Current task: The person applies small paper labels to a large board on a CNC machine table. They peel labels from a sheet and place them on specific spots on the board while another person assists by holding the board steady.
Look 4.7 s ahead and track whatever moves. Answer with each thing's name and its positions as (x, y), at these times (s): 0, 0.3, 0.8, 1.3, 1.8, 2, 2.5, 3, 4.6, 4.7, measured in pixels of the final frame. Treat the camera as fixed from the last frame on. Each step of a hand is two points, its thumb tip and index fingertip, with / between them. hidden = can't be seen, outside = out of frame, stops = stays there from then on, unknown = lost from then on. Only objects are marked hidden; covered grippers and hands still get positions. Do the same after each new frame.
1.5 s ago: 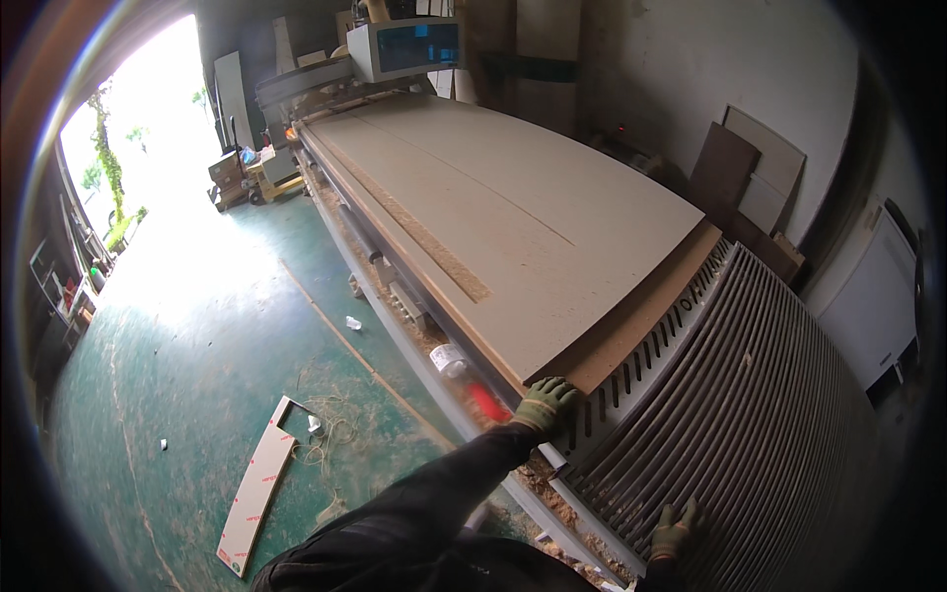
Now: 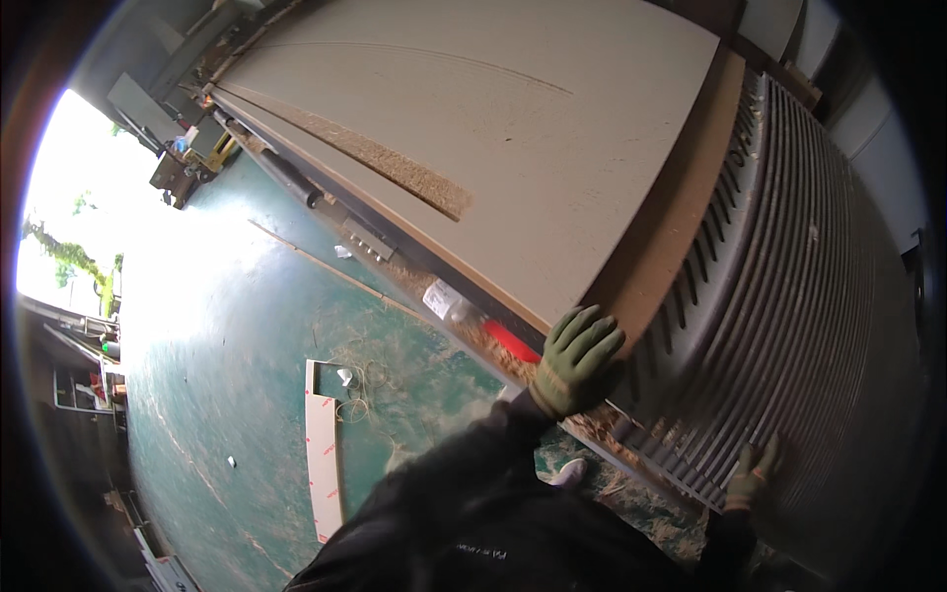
left hand: (616, 362)/(619, 330) (495, 274)/(475, 234) (511, 275)/(505, 257) (514, 280)/(504, 259) (514, 270)/(498, 235) (503, 337)/(475, 302) (422, 455)/(394, 433) (429, 449)/(411, 425) (423, 470)/(416, 461) (423, 470)/(416, 461)
right hand: (751, 449)/(775, 434) (761, 471)/(778, 448) (771, 488)/(791, 467) (763, 478)/(784, 464) (757, 443)/(773, 438) (754, 422)/(772, 416) (732, 409)/(749, 395) stops

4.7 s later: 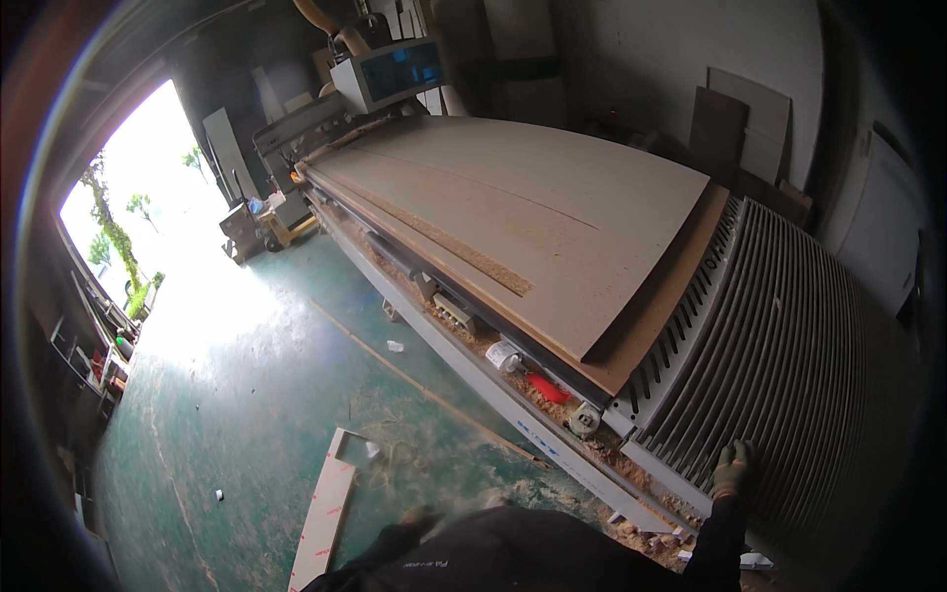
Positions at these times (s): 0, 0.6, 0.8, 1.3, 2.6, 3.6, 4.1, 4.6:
left hand: (444, 518)/(437, 514) (443, 516)/(436, 515) (443, 517)/(435, 515) (443, 515)/(438, 516) (452, 502)/(447, 494) (684, 466)/(686, 429) (694, 451)/(686, 420) (704, 445)/(690, 415)
right hand: (726, 448)/(735, 441) (726, 448)/(735, 441) (726, 448)/(735, 441) (726, 450)/(735, 442) (719, 450)/(729, 445) (807, 526)/(821, 518) (801, 536)/(820, 525) (801, 536)/(821, 526)

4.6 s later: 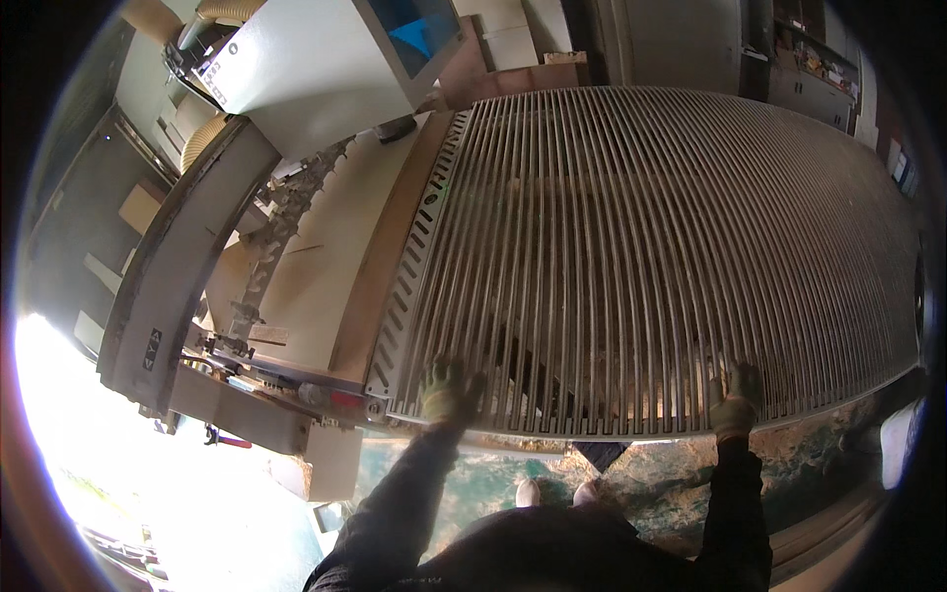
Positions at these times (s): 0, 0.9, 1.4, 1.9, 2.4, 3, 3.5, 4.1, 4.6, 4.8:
left hand: (479, 375)/(454, 353) (473, 377)/(452, 358) (475, 376)/(453, 358) (477, 376)/(455, 357) (476, 375)/(454, 355) (469, 380)/(448, 359) (462, 390)/(453, 367) (468, 385)/(455, 362) (478, 377)/(457, 357) (478, 373)/(457, 355)
right hand: (717, 383)/(739, 360) (716, 383)/(739, 362) (717, 383)/(741, 363) (717, 381)/(738, 361) (719, 381)/(741, 362) (718, 391)/(740, 375) (732, 415)/(744, 390) (732, 401)/(743, 379) (722, 383)/(742, 362) (721, 380)/(743, 361)

